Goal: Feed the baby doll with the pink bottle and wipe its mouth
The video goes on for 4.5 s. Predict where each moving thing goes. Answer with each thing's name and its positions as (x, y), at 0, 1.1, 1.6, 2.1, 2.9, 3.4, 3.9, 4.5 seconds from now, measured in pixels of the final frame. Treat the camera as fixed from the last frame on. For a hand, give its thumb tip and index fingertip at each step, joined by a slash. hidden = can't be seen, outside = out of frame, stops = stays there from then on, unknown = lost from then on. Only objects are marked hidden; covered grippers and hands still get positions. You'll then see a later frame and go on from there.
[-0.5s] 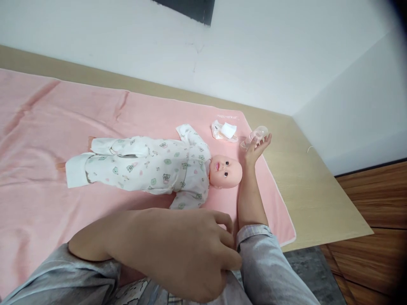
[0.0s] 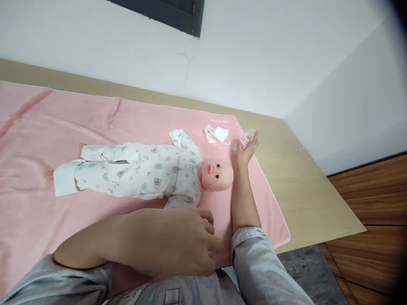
pink baby bottle: (244, 141) (249, 136) (216, 130) (190, 133) (139, 110) (116, 124) (115, 127) (113, 129)
clear bottle cap: (251, 136) (261, 129) (230, 112) (199, 115) (249, 134) (236, 148) stops
left hand: (200, 257)/(198, 265) (199, 215)/(213, 215) (198, 154)/(200, 119) (195, 146)/(189, 110) (149, 117)/(137, 91) (131, 127)/(115, 112) (133, 132)/(105, 117) (119, 130)/(79, 108)
right hand: (241, 143)/(257, 131) (248, 137)/(269, 127) (215, 130)/(246, 100) (189, 139)/(213, 105) (241, 137)/(251, 133) (231, 151)/(240, 145) unknown

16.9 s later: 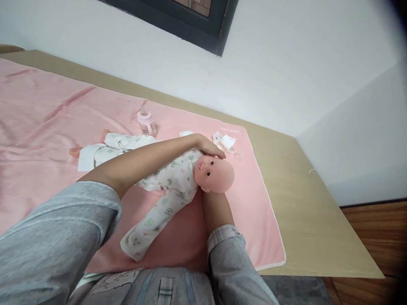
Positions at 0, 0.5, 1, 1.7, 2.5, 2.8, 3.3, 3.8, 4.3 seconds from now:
white wipe: (227, 141) (227, 141) (227, 141) (228, 141) (211, 154) (206, 153) (199, 153) (202, 168) (203, 169)

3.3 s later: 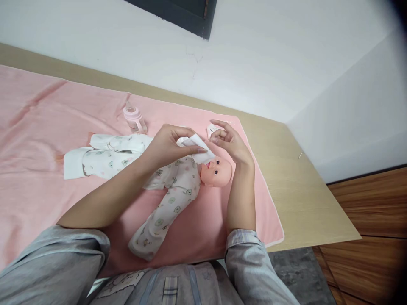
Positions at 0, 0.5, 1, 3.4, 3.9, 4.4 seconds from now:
white wipe: (199, 148) (201, 163) (202, 164) (209, 158) (209, 156) (206, 156)
left hand: (206, 151)/(204, 149) (203, 162)/(200, 164) (201, 164)/(200, 166) (200, 159)/(209, 166) (201, 158)/(209, 163) (199, 157)/(207, 160)
right hand: (214, 139)/(212, 122) (219, 140)/(218, 136) (217, 141)/(217, 140) unknown

